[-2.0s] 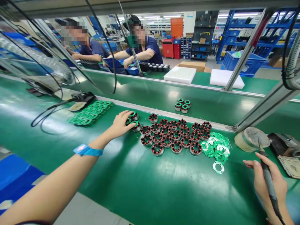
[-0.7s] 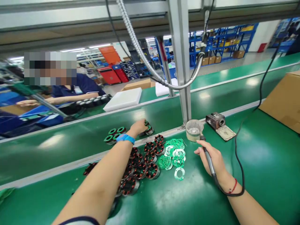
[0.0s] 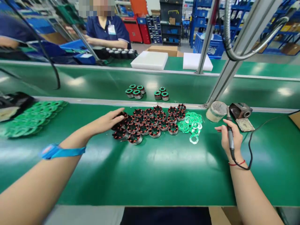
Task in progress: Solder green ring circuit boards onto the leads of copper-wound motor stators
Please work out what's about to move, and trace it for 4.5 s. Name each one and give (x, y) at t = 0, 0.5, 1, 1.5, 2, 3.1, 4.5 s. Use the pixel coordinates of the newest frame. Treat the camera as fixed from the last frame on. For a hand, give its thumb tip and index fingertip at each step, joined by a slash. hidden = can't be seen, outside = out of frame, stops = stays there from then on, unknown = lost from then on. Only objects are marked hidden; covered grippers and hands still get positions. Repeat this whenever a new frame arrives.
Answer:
soldering iron: (230, 134) (205, 142) (191, 143) (202, 154) (209, 158) (207, 157) (199, 157)
copper-wound motor stator: (120, 133) (126, 143) (131, 153) (167, 151) (169, 146) (170, 148) (174, 152)
green ring circuit board: (194, 139) (194, 139) (194, 139) (194, 139) (194, 139) (194, 139) (182, 146)
right hand: (222, 127)/(222, 121) (198, 137)/(197, 133) (186, 145)/(184, 137) (191, 148)/(190, 141) (194, 152)/(193, 149) (194, 152)/(193, 150) (185, 146)/(189, 137)

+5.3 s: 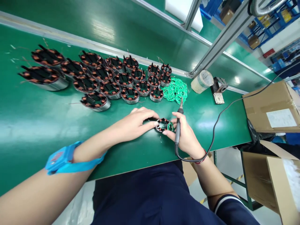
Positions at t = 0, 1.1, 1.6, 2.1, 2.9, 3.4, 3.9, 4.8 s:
soldering iron: (179, 125) (177, 125) (178, 125) (170, 117) (187, 128) (184, 122) (177, 118) (167, 124)
copper-wound motor stator: (162, 126) (163, 122) (163, 120) (161, 120) (159, 121) (159, 120) (160, 116) (158, 120)
green ring circuit board: (170, 127) (165, 120) (164, 118) (162, 118) (160, 118) (160, 118) (160, 113) (158, 119)
left hand: (158, 122)/(160, 121) (166, 123)/(168, 116) (167, 121)/(167, 110) (154, 120)/(150, 122) (153, 116)/(150, 119) (154, 115)/(150, 119) (157, 119)/(152, 115) (157, 114)/(154, 117)
right hand: (162, 133)/(170, 114) (169, 124)/(172, 111) (169, 124)/(173, 112) (158, 123)/(160, 107) (176, 124)/(172, 117) (176, 122)/(176, 109) (162, 121)/(169, 105) (157, 126)/(154, 114)

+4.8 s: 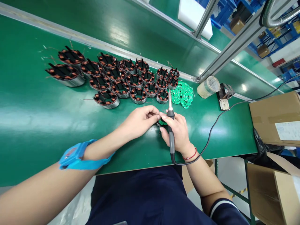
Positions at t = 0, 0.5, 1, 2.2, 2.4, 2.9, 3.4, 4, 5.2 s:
soldering iron: (171, 126) (193, 130) (187, 125) (173, 130) (185, 130) (193, 136) (180, 124) (179, 126) (175, 124)
green ring circuit board: (163, 121) (164, 119) (164, 119) (162, 120) (163, 120) (163, 121) (163, 120) (164, 120) (168, 118)
left hand: (161, 116)/(158, 119) (156, 116)/(154, 119) (156, 116)/(154, 118) (160, 115)/(156, 118) (158, 114)/(155, 118) (157, 115)/(154, 118) (157, 115)/(155, 117) (163, 126)/(164, 110) (161, 122)/(165, 114)
right hand: (161, 128)/(159, 115) (184, 126)/(179, 118) (179, 124)/(181, 110) (166, 126)/(163, 114) (176, 126)/(175, 114) (180, 131)/(174, 127) (169, 123)/(173, 109) (165, 124)/(174, 112) (163, 122)/(172, 109)

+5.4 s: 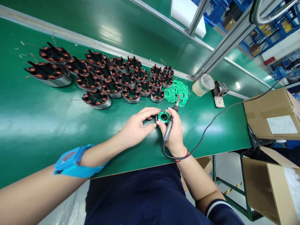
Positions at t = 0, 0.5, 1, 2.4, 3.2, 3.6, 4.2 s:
soldering iron: (170, 123) (183, 121) (180, 106) (177, 122) (187, 130) (189, 131) (176, 124)
copper-wound motor stator: (163, 119) (158, 127) outside hidden hidden hidden hidden
green ring circuit board: (164, 117) (158, 126) outside hidden hidden hidden hidden
copper-wound motor stator: (97, 99) (97, 99) (97, 99) (148, 119) (152, 115) (151, 116) (147, 121)
left hand: (157, 123)/(161, 113) (158, 131)/(163, 122) (52, 106)/(63, 91) (151, 124)/(156, 116) (155, 120)/(159, 109) (154, 120)/(158, 109) (155, 126)/(153, 113)
right hand: (159, 120)/(167, 108) (175, 119)/(177, 110) (173, 109)/(175, 98) (169, 121)/(167, 110) (178, 126)/(175, 124) (178, 125)/(176, 123) (164, 123)/(168, 113)

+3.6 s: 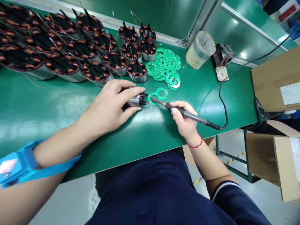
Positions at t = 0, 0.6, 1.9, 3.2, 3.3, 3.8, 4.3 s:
soldering iron: (185, 113) (169, 107) (158, 97) (169, 107) (168, 106) (152, 100) (161, 113)
copper-wound motor stator: (136, 100) (132, 106) (145, 105) (147, 104) (148, 104) (141, 106) (141, 106)
green ring circuit board: (153, 99) (156, 103) (152, 99) (148, 101) (148, 101) (142, 103) (141, 103)
left hand: (140, 104)/(144, 91) (143, 112)/(138, 97) (138, 108)/(146, 100) (152, 105)/(152, 90) (152, 109)/(149, 88) (131, 101)/(133, 105) (128, 102)/(127, 106)
right hand: (171, 108)/(168, 106) (154, 107)/(156, 93) (147, 105)/(141, 83) (158, 108)/(158, 96) (157, 109)/(158, 92) (135, 111)/(135, 85) (149, 109)/(141, 90)

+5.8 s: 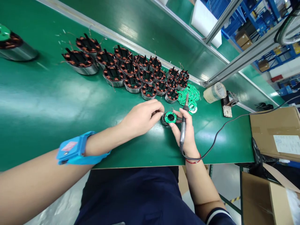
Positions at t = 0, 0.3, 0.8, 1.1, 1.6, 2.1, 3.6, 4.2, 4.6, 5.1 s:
soldering iron: (184, 122) (177, 124) (190, 129) (194, 137) (189, 127) (181, 121) (191, 131) (182, 125) (179, 129) (180, 127)
green ring circuit board: (170, 117) (165, 120) (165, 117) (164, 117) (164, 117) (170, 116) (165, 119) (167, 118) (166, 120) (167, 121)
left hand: (162, 113)/(161, 117) (166, 115)/(163, 117) (157, 113)/(156, 116) (157, 111)/(155, 113) (156, 112)/(154, 113) (165, 121)/(160, 117) (160, 113)/(157, 116) (167, 125)/(167, 111) (167, 126)/(168, 117) (168, 128)/(168, 118)
right hand: (170, 124)/(178, 110) (164, 127)/(165, 113) (182, 126)/(183, 114) (183, 130)/(177, 126) (181, 124)/(187, 109) (166, 122)/(176, 104) (184, 128)/(187, 115) (169, 123)/(179, 111) (166, 125)/(176, 113) (168, 123)/(177, 113)

